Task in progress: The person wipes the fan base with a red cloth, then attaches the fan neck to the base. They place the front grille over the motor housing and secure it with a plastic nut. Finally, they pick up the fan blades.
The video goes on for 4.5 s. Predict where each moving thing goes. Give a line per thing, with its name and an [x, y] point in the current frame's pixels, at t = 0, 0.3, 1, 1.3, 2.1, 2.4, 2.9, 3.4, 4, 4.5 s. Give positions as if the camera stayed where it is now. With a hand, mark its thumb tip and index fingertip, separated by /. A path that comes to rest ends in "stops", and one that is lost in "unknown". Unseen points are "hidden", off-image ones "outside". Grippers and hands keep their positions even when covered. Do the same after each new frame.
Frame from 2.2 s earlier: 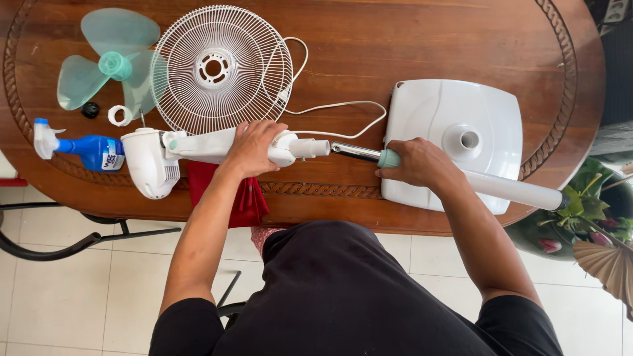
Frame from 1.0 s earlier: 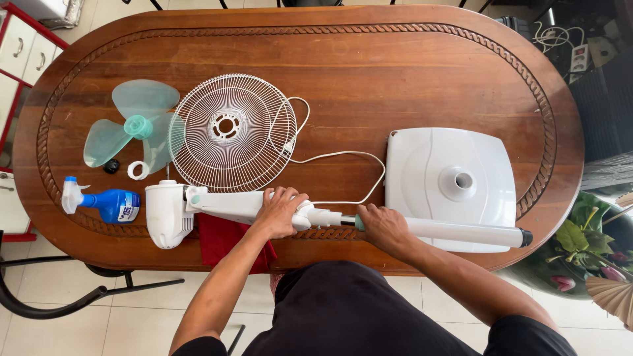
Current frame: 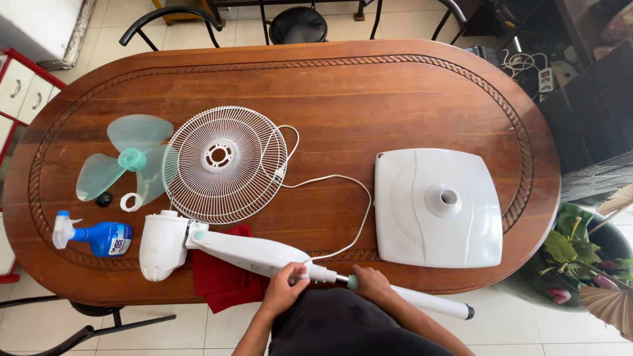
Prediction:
left hand: [305, 281]/[303, 272] [310, 279]/[312, 280] [327, 270]/[330, 282] [323, 272]/[328, 285] [324, 270]/[329, 279] [322, 269]/[332, 274] [319, 265]/[332, 271] [319, 266]/[328, 269] stops
right hand: [348, 292]/[356, 276] [348, 291]/[355, 269] [341, 284]/[345, 270] [345, 285]/[350, 266] [373, 294]/[374, 271] [377, 292]/[377, 276] [381, 289]/[376, 273] [379, 288]/[375, 272] [380, 289]/[378, 275] [375, 297]/[377, 278]

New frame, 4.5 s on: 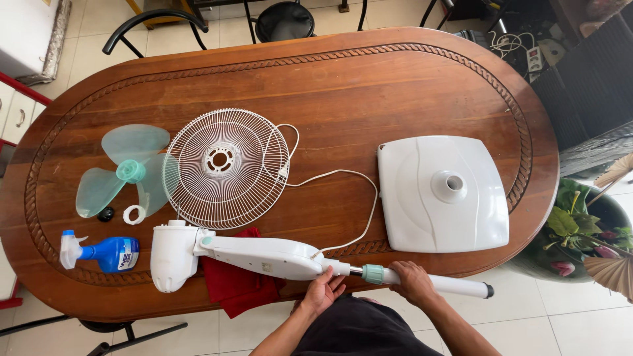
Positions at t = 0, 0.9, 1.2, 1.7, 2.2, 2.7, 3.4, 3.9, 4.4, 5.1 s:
white fan motor housing with neck: [237, 252] [233, 254] [239, 257] [243, 256] [247, 251] [250, 248] [256, 249] stops
white fan stand pole with teal collar: [421, 281] [436, 291] [443, 290] [436, 276] [441, 265] [445, 261] [446, 250] [444, 250] [450, 250] [453, 250]
left hand: [330, 266]/[335, 265] [324, 273]/[330, 271] [329, 268]/[334, 265] [326, 258]/[326, 255] [321, 247]/[324, 247] [320, 242]/[324, 245] [327, 238]/[329, 241] [314, 252]/[328, 240] [324, 244]/[332, 243] [319, 243]/[327, 240]
right hand: [391, 288]/[390, 269] [392, 296]/[389, 270] [405, 301]/[396, 270] [507, 300]/[497, 272] [507, 281]/[499, 256] [508, 274]/[500, 248] [517, 263]/[504, 253] [512, 262]/[501, 250] [516, 259]/[501, 242] [519, 262]/[506, 235]

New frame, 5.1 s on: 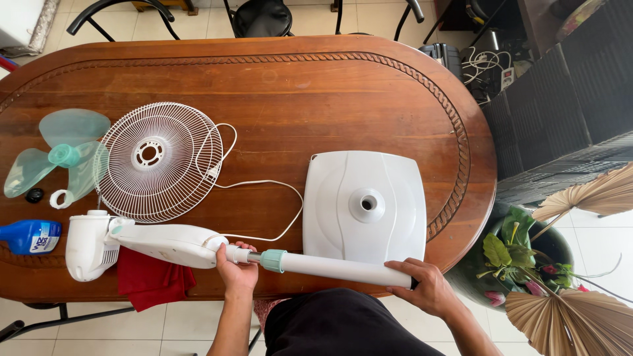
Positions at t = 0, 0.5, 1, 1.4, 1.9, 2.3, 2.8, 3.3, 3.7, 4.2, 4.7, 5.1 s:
white fan motor housing with neck: [151, 241] [151, 242] [144, 243] [150, 242] [163, 248] [167, 246] stops
white fan stand pole with teal collar: [332, 269] [330, 270] [328, 266] [332, 266] [340, 270] [349, 278] [341, 288] [340, 290] [341, 289] [340, 285] [346, 290] [349, 280]
left hand: [221, 244]/[233, 243] [222, 242]/[234, 243] [220, 244]/[230, 242] [225, 243]/[234, 242] [243, 251]/[254, 246] [247, 255]/[258, 254] [252, 262]/[266, 270] [256, 274]/[264, 285] [253, 272]/[262, 283] [254, 274]/[260, 280] [254, 271]/[261, 281] [253, 269]/[264, 272]
right hand: [390, 289]/[386, 261] [386, 279]/[385, 277] [383, 287]/[378, 258] [386, 276]/[388, 267] [383, 291]/[377, 260] [314, 279]/[307, 254] [297, 289]/[276, 265] [298, 290]/[278, 265] [299, 289]/[278, 265] [302, 293]/[289, 265] [297, 290]/[286, 264] [302, 290]/[284, 264]

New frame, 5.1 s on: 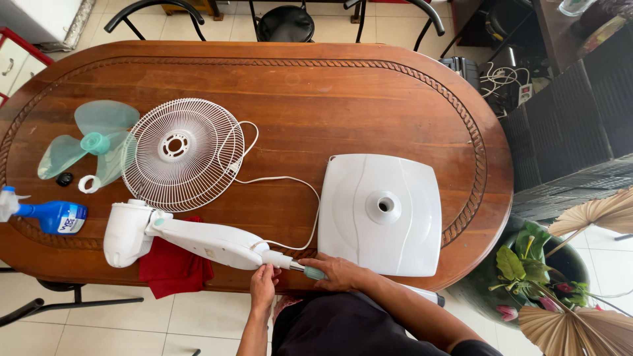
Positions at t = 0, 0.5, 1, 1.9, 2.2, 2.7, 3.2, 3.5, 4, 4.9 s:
white fan stand pole with teal collar: [365, 282] [370, 295] [366, 298] [370, 294] [371, 299] [368, 304] [368, 309] [366, 315] [360, 321] [355, 321]
left hand: [269, 264]/[279, 268] [277, 270]/[278, 279] [276, 262]/[284, 268] [272, 262]/[278, 262] [273, 262]/[280, 262] [269, 274]/[276, 283] [272, 277]/[270, 281] [278, 277]/[285, 285] [269, 273]/[278, 274] [274, 276]/[281, 274]
right hand: [318, 288]/[301, 260] [319, 296]/[305, 267] [316, 295]/[301, 267] [305, 291]/[293, 261] [311, 294]/[285, 255] [310, 297]/[285, 261] [306, 300]/[283, 262] [310, 304]/[288, 267] [321, 318]/[310, 273] [343, 332]/[322, 310]

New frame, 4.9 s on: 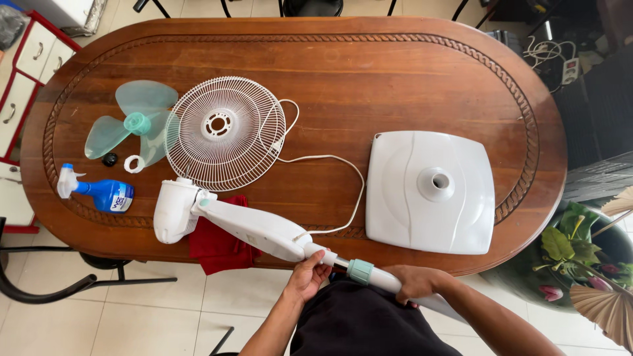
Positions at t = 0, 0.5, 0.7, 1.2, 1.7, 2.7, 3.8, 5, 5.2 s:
white fan stand pole with teal collar: [413, 292] [424, 278] [427, 272] [432, 266] [424, 273] [418, 260] [418, 265] [410, 273] [415, 276]
left hand: [320, 252]/[325, 251] [322, 244]/[324, 244] [322, 240]/[323, 241] [323, 241]/[334, 253] [311, 245]/[318, 255] [311, 237]/[321, 249] [316, 243]/[322, 257] [319, 239]/[322, 238] [319, 240]/[322, 238]
right hand: [403, 302]/[376, 282] [392, 281]/[377, 254] [386, 274]/[373, 240] [380, 267]/[347, 236] [378, 264]/[345, 235] [379, 259]/[343, 231] [378, 266]/[346, 236] [459, 302]/[443, 277] [466, 306]/[467, 287]

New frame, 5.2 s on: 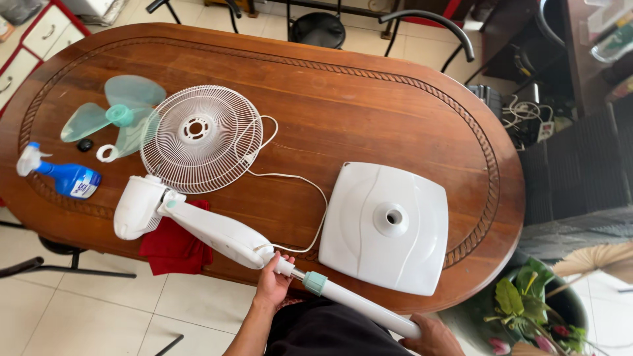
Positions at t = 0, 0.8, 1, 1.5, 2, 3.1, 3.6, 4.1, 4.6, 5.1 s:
white fan motor housing with neck: [197, 222] [202, 224] [198, 219] [198, 220] [193, 217] [211, 214] [220, 214] [225, 222] [232, 224] [236, 225]
white fan stand pole with teal collar: [361, 306] [359, 304] [352, 300] [356, 285] [355, 289] [397, 256] [410, 250] [439, 254] [421, 254] [415, 270]
left hand: [276, 255]/[280, 254] [214, 247]/[226, 241] [211, 238]/[219, 236] [201, 222]/[209, 224] [209, 220]/[216, 221] [226, 214]/[235, 216] [239, 217]/[247, 215] [241, 242]/[249, 216] [252, 244]/[259, 229] [240, 229]/[256, 226]
right hand: [403, 344]/[409, 325] [410, 349]/[414, 326] [403, 344]/[405, 320] [410, 313]/[404, 294] [409, 322]/[406, 298] [439, 272]/[454, 257] [449, 265]/[468, 248] [475, 258]/[509, 249] [456, 261]/[473, 248] [448, 278]/[475, 274]

